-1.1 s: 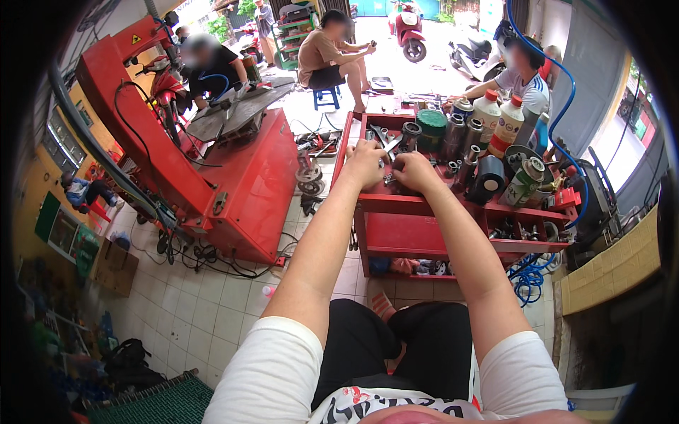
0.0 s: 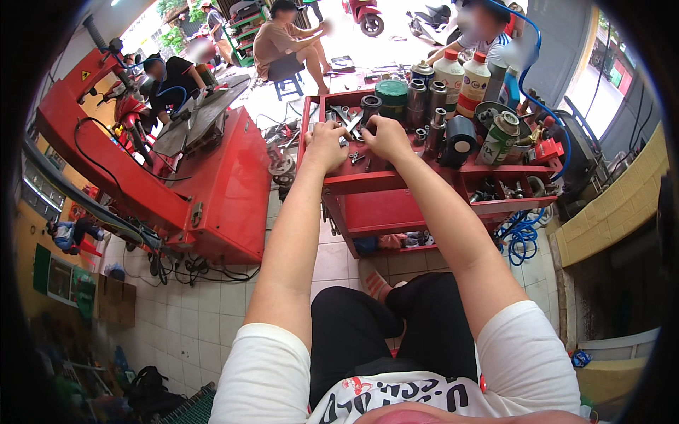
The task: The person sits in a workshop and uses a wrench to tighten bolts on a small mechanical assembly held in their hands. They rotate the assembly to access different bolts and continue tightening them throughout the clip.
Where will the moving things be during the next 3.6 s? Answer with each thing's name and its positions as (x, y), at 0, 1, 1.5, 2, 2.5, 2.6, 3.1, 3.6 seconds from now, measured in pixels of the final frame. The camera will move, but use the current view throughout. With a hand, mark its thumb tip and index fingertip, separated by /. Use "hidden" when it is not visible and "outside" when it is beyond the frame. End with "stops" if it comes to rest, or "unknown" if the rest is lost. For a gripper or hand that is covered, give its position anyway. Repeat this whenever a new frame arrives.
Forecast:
dark metal socket: (371, 128) (381, 119) (382, 116) (382, 116) (383, 115) (384, 114) (380, 121) (382, 120)
right hand: (363, 132)/(370, 129) (369, 127)/(381, 117) (370, 125)/(383, 111) (371, 126)/(384, 110) (371, 125)/(385, 109) (372, 124)/(386, 105) (371, 131)/(374, 99) (375, 133)/(376, 98)

